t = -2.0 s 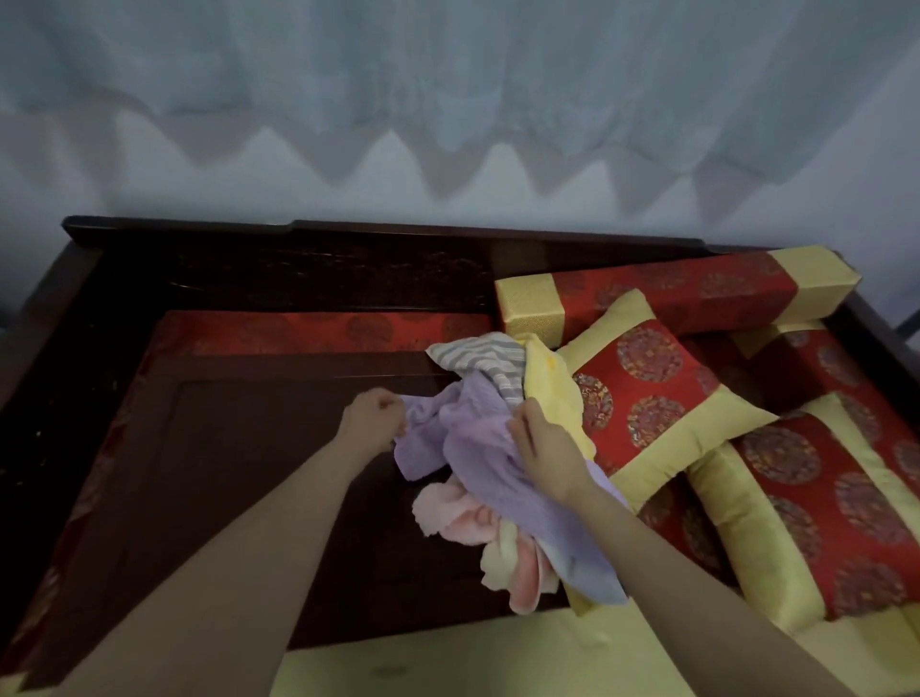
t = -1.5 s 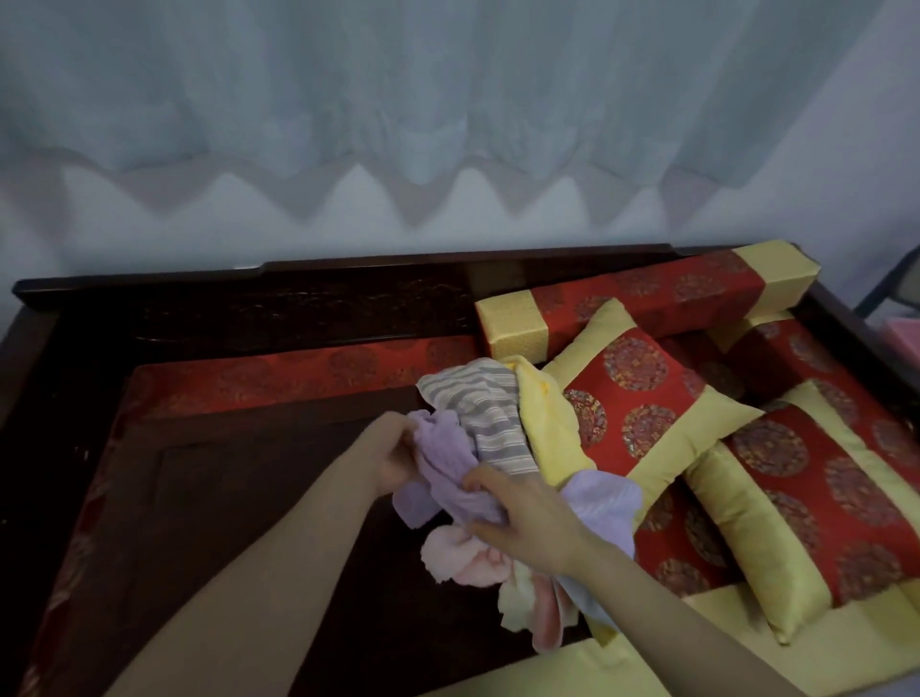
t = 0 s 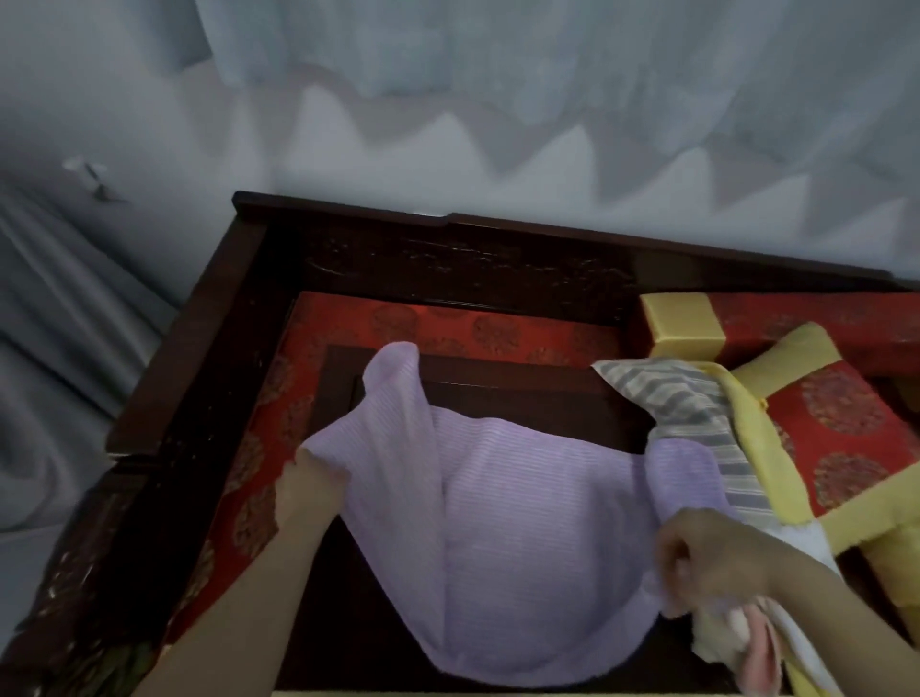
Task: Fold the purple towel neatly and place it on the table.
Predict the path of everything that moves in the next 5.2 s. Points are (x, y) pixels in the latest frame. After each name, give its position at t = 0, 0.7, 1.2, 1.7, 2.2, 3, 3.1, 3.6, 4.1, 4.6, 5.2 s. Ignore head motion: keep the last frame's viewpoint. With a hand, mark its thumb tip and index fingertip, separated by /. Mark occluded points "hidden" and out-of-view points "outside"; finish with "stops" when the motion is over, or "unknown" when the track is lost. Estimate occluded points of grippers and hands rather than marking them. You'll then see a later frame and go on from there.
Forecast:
purple towel: (503, 539) (456, 518) (450, 511) (413, 493) (400, 470) (362, 282) (392, 223) (472, 265) (490, 540) (493, 503) (447, 463)
left hand: (344, 471)/(313, 473) (412, 438)/(423, 428) (405, 442)/(405, 431) (284, 513)/(280, 505) (292, 504)/(293, 495) (222, 231)/(224, 204) (238, 169)/(247, 139) (314, 311)/(315, 286) (351, 563)/(348, 555) (399, 443)/(377, 415) (395, 474)/(373, 437)
right hand: (673, 605)/(676, 588) (436, 441)/(410, 412) (413, 451)/(420, 416) (468, 428)/(445, 401) (412, 355)/(411, 361) (502, 212)/(500, 190) (542, 165)/(541, 145) (618, 264)/(611, 264) (599, 516)/(607, 532) (570, 459)/(583, 433) (510, 469)/(517, 419)

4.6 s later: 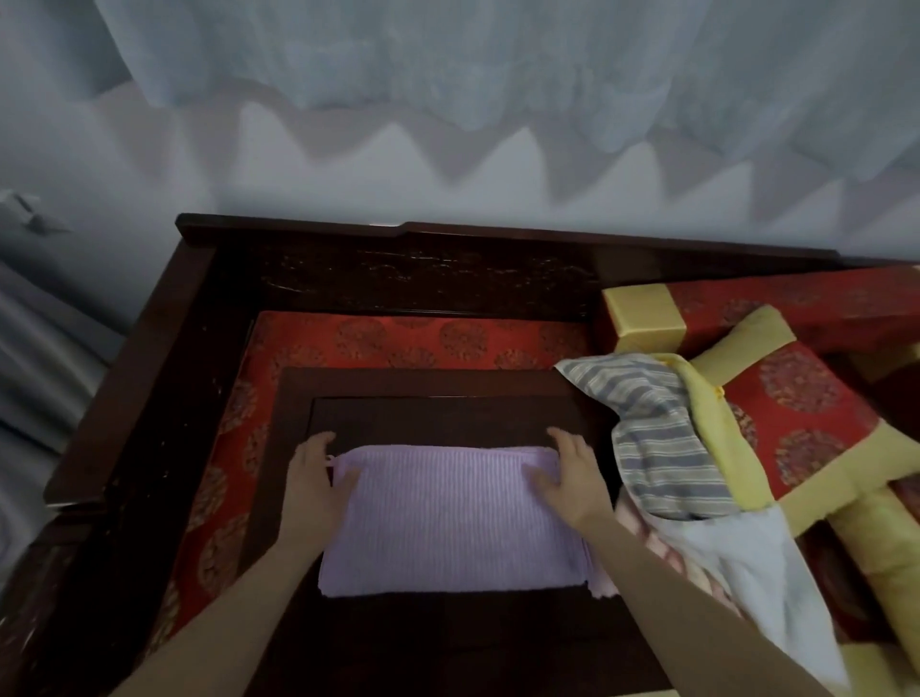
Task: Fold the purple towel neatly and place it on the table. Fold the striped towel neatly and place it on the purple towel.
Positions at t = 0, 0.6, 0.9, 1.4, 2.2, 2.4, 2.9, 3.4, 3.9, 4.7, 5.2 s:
purple towel: (453, 520) (406, 482) (444, 486) stops
grey striped towel: (664, 453) (664, 453) (660, 446) (648, 444) (646, 291) (617, 291) (607, 331) (586, 297) (579, 381) (499, 552) (506, 542)
left hand: (356, 465)/(333, 439) (355, 497)/(334, 460) (564, 478)/(555, 458) (660, 450)/(672, 441) (750, 197)/(747, 170) (714, 223)/(710, 186) (671, 223)/(680, 237) (486, 170)/(480, 166) unknown
right hand: (533, 465)/(545, 437) (473, 481)/(478, 429) (705, 472)/(696, 457) (727, 482)/(714, 442) (798, 287)/(701, 309) (718, 302)/(742, 291) (736, 275)/(707, 268) (875, 222)/(850, 212) (848, 318)/(809, 325) (599, 480)/(590, 469) (604, 480)/(610, 480)

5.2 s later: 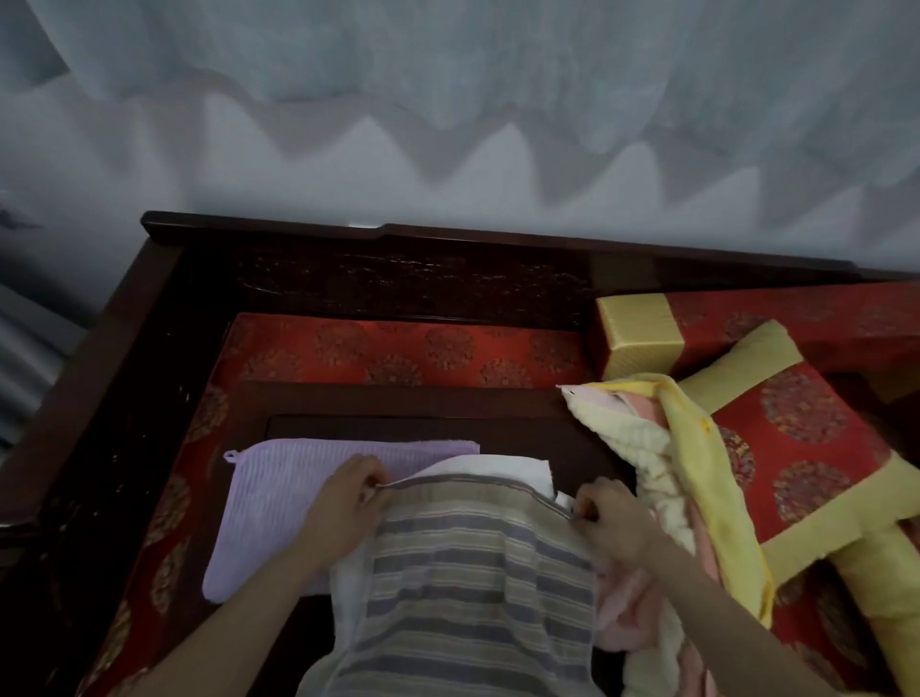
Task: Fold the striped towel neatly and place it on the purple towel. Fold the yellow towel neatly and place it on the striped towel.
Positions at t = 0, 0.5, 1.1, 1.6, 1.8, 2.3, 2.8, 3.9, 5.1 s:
grey striped towel: (467, 582) (434, 566) (422, 561) (420, 573) (416, 626) (415, 666) (414, 672) (344, 478) (432, 475)
yellow towel: (714, 489) (714, 489) (714, 489) (714, 489) (714, 489) (714, 489) (714, 489) (714, 489) (650, 503)
left hand: (395, 488)/(387, 495) (301, 517)/(299, 517) (297, 448)/(297, 455) (297, 456)/(315, 455) (262, 568)/(280, 560) outside (316, 620)/(291, 622) (243, 446)/(221, 422) (630, 478)/(644, 471)
right hand: (577, 519)/(582, 521) (510, 469)/(507, 463) (521, 429)/(525, 433) (561, 435)/(563, 444) (555, 531)/(556, 536) outside (528, 642)/(546, 633) (487, 461)/(496, 446) (728, 500)/(720, 498)

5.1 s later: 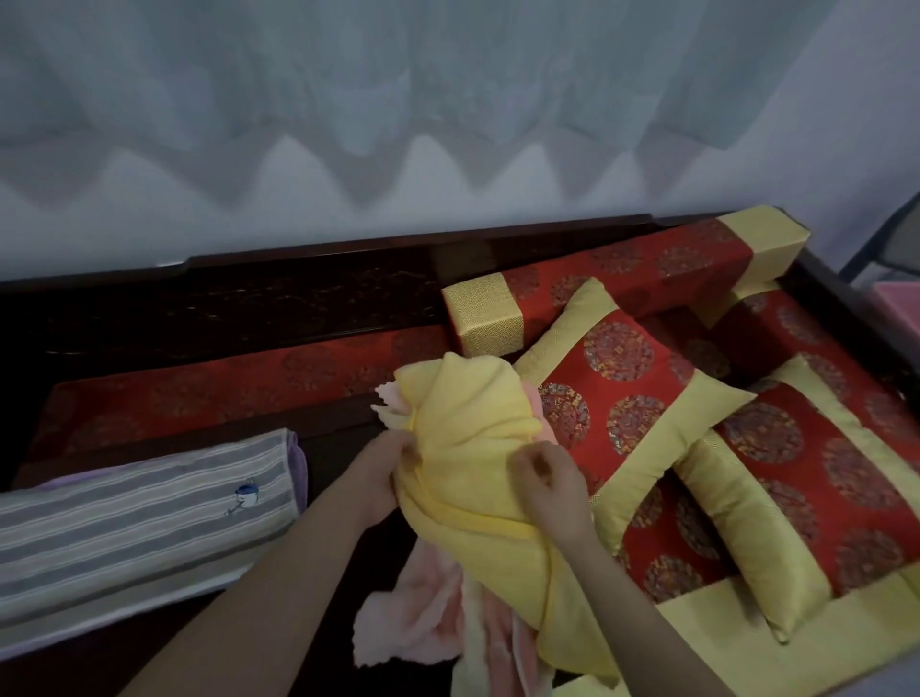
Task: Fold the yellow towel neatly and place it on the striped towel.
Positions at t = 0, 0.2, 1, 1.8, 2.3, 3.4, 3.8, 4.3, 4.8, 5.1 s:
yellow towel: (482, 474) (483, 481) (446, 303) (453, 552) (454, 524) (460, 527) (426, 457) (309, 297) (101, 503) (172, 645)
left hand: (422, 461)/(429, 451) (438, 464)/(440, 433) (217, 287)/(244, 247) (351, 482)/(360, 472) (386, 423)/(370, 409) (393, 429)/(391, 430) (301, 337)/(299, 343) (68, 186)/(93, 149) outside outside
right hand: (515, 456)/(515, 455) (507, 429)/(524, 444) (644, 188)/(645, 200) (540, 469)/(541, 471) (502, 407)/(510, 388) (538, 474)/(538, 459) (578, 353)/(573, 359) (552, 264)/(526, 234) (432, 348)/(413, 328) (385, 419)/(375, 406)

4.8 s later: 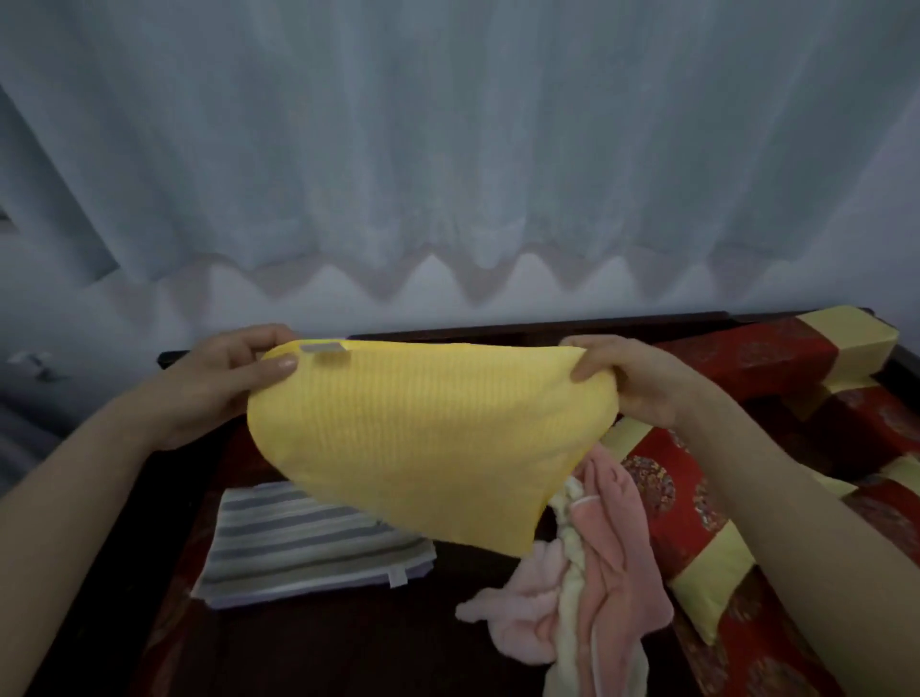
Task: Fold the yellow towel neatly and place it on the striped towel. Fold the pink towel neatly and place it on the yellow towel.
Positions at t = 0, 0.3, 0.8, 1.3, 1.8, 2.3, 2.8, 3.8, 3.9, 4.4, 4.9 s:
yellow towel: (438, 431) (387, 565) (381, 599) (386, 615) (382, 633) (317, 573) (290, 518) (367, 496) stops
salmon-pink towel with white trim: (621, 560) (621, 560) (621, 560) (621, 560) (621, 560) (621, 560) (621, 560) (592, 530) (595, 524) (563, 538) (574, 534)
left hand: (292, 371)/(310, 367) (296, 461)/(296, 459) (284, 645)/(294, 645) outside (344, 623)/(325, 625) (290, 563)/(273, 535) (242, 525)/(214, 522) (545, 483)/(557, 508) (565, 504)/(566, 518) (468, 554)/(482, 532) (494, 584)/(493, 585)
right hand: (571, 385)/(560, 373) (517, 446)/(510, 437) (522, 631)/(506, 621) outside/(501, 691) (483, 636)/(528, 614) (457, 601)/(487, 592) (399, 526)/(393, 489) (575, 548)/(587, 556) (574, 568)/(583, 580) (576, 680)/(571, 631) (629, 656)/(626, 635)

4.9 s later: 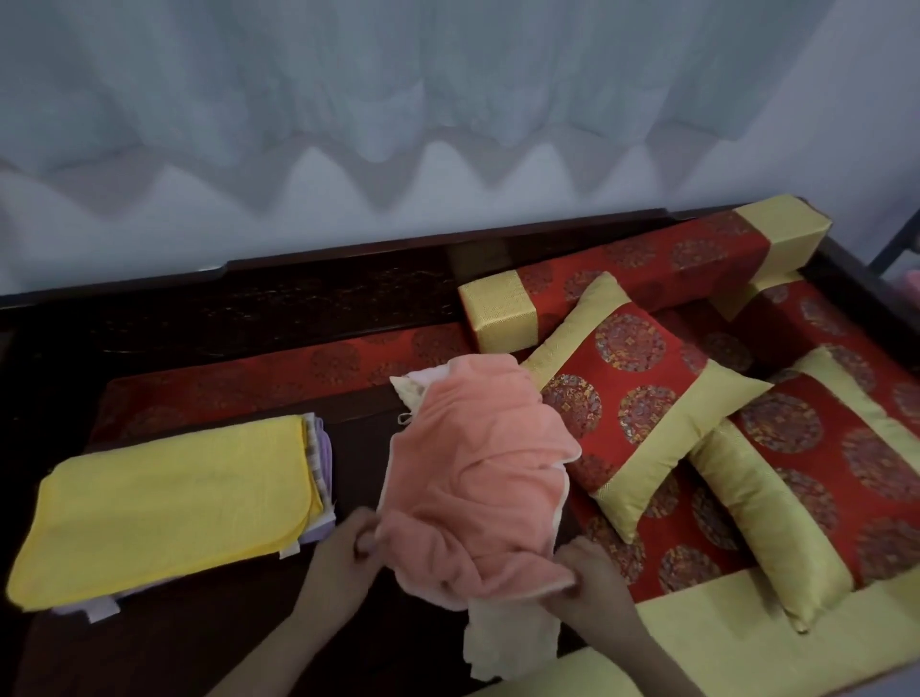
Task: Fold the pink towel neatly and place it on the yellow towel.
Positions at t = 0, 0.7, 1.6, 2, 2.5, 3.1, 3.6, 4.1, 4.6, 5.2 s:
salmon-pink towel with white trim: (477, 481) (505, 313) outside (414, 484) (424, 463) (414, 433) (415, 431) (404, 425) (417, 542) (435, 530)
left hand: (391, 543)/(388, 546) (453, 302)/(446, 304) unknown
right hand: (537, 599)/(534, 579) (441, 183)/(467, 198) unknown

